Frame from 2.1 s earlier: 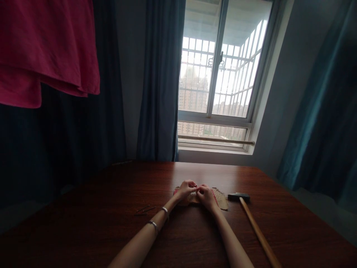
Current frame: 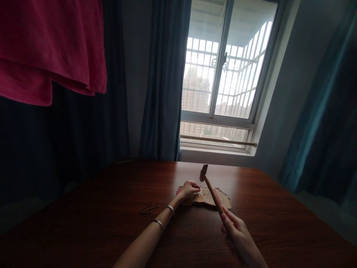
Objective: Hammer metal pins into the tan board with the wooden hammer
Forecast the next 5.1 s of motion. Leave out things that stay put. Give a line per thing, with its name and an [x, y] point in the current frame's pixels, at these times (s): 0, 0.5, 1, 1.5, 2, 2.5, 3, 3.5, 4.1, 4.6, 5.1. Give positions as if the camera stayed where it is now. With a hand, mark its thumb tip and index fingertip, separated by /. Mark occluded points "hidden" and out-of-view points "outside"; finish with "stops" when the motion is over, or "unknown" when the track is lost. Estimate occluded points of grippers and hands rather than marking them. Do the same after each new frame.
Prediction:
wooden-handled hammer: [217, 203] [216, 207] [216, 204] [215, 207] [216, 206] [216, 205] [224, 208] [256, 217] [259, 220] [258, 221] [261, 225]
right hand: [223, 214]/[219, 207] [224, 217]/[219, 209] [223, 216]/[218, 208] [222, 218]/[218, 211] [222, 214]/[218, 208] [223, 215]/[219, 208] [228, 221]/[227, 211] [260, 231]/[263, 225] [265, 236]/[264, 231] [261, 232]/[262, 222] [208, 196]/[204, 193]

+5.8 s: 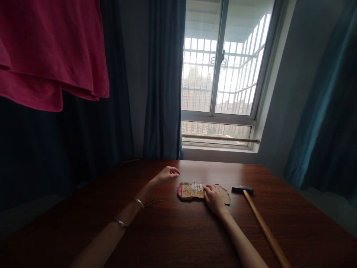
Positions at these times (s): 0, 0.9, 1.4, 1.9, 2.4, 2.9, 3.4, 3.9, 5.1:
thin metal pin: hidden hidden [175, 190] [192, 196] [195, 194] [201, 183] [201, 185] stops
left hand: [178, 175]/[180, 175] [154, 197]/[155, 200] [172, 191]/[172, 192] [190, 205]/[193, 205] [189, 201]/[194, 197] [193, 177]/[194, 172] [199, 177]/[199, 178] [202, 185]/[202, 184] [202, 186]/[203, 185]
right hand: [206, 192]/[203, 189] [206, 193]/[203, 189] [203, 191]/[200, 189] [193, 194]/[192, 199] [197, 191]/[195, 193] [202, 181]/[201, 181] [203, 184]/[200, 183] [203, 186]/[201, 188] [259, 219]/[267, 215]

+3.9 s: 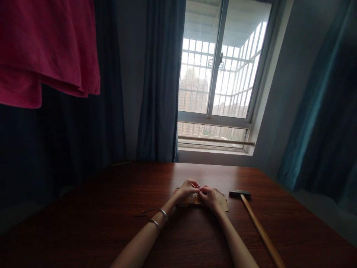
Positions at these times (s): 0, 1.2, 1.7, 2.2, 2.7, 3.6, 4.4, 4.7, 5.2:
wooden-handled hammer: [256, 222] [257, 223] [249, 215] [217, 206] [216, 205] [216, 204] [214, 208] stops
right hand: [200, 191]/[198, 193] [259, 226]/[266, 222] [253, 225]/[250, 225] [224, 216]/[221, 208] [223, 215]/[220, 208] stops

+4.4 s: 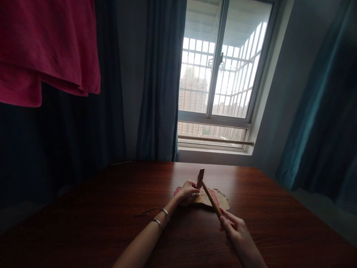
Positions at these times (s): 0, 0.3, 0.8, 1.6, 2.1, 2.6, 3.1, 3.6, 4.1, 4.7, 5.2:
wooden-handled hammer: [215, 207] [216, 207] [218, 207] [253, 218] [255, 221] [256, 221] [256, 222] [258, 226] stops
left hand: [200, 192]/[200, 191] [200, 191]/[199, 191] [200, 192]/[199, 191] [197, 192]/[199, 191] [197, 192]/[198, 190] [197, 192]/[198, 190] [197, 192]/[198, 191] [197, 192]/[198, 191] [197, 192]/[198, 190] [182, 163]/[184, 161] [149, 205]/[148, 206]
right hand: [222, 214]/[219, 208] [223, 216]/[220, 209] [224, 215]/[220, 209] [258, 232]/[259, 223] [264, 240]/[261, 232] [265, 240]/[262, 236] [265, 243]/[262, 233] [222, 197]/[218, 194] [204, 197]/[203, 193] stops

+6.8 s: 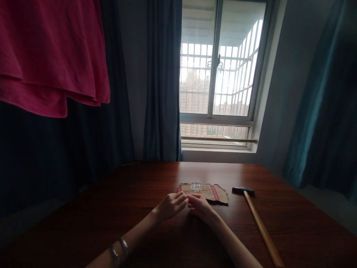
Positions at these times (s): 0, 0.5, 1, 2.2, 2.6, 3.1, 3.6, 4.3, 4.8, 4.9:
wooden-handled hammer: [259, 220] [259, 220] [259, 220] [259, 220] [259, 220] [258, 219] [251, 206] [220, 196] stops
thin metal pin: [188, 197] [204, 179] [201, 185] stops
left hand: [185, 204]/[189, 205] [187, 189]/[192, 181] [198, 177]/[199, 176] [202, 185]/[202, 184] stops
right hand: [189, 195]/[186, 198] [205, 178]/[204, 177] [203, 184]/[200, 183] [203, 186]/[200, 187] [208, 184]/[206, 182] [255, 223]/[262, 220] [249, 210]/[248, 215] [220, 200]/[220, 208] stops

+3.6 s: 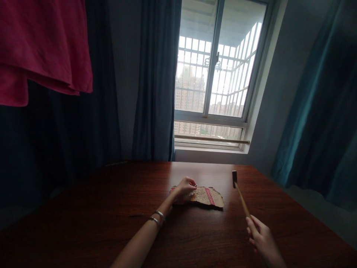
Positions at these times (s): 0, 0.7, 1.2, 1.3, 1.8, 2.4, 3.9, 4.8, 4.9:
wooden-handled hammer: [246, 210] [215, 201] [213, 203] [214, 202] [212, 203] [213, 203] [213, 205] [217, 204] [223, 206]
right hand: [247, 217]/[244, 221] [218, 208]/[217, 216] [216, 210]/[216, 219] [217, 209]/[216, 218] [216, 211]/[216, 220] [216, 212]/[213, 217] [216, 212]/[212, 216] [221, 215]/[217, 214] [224, 217]/[222, 211]

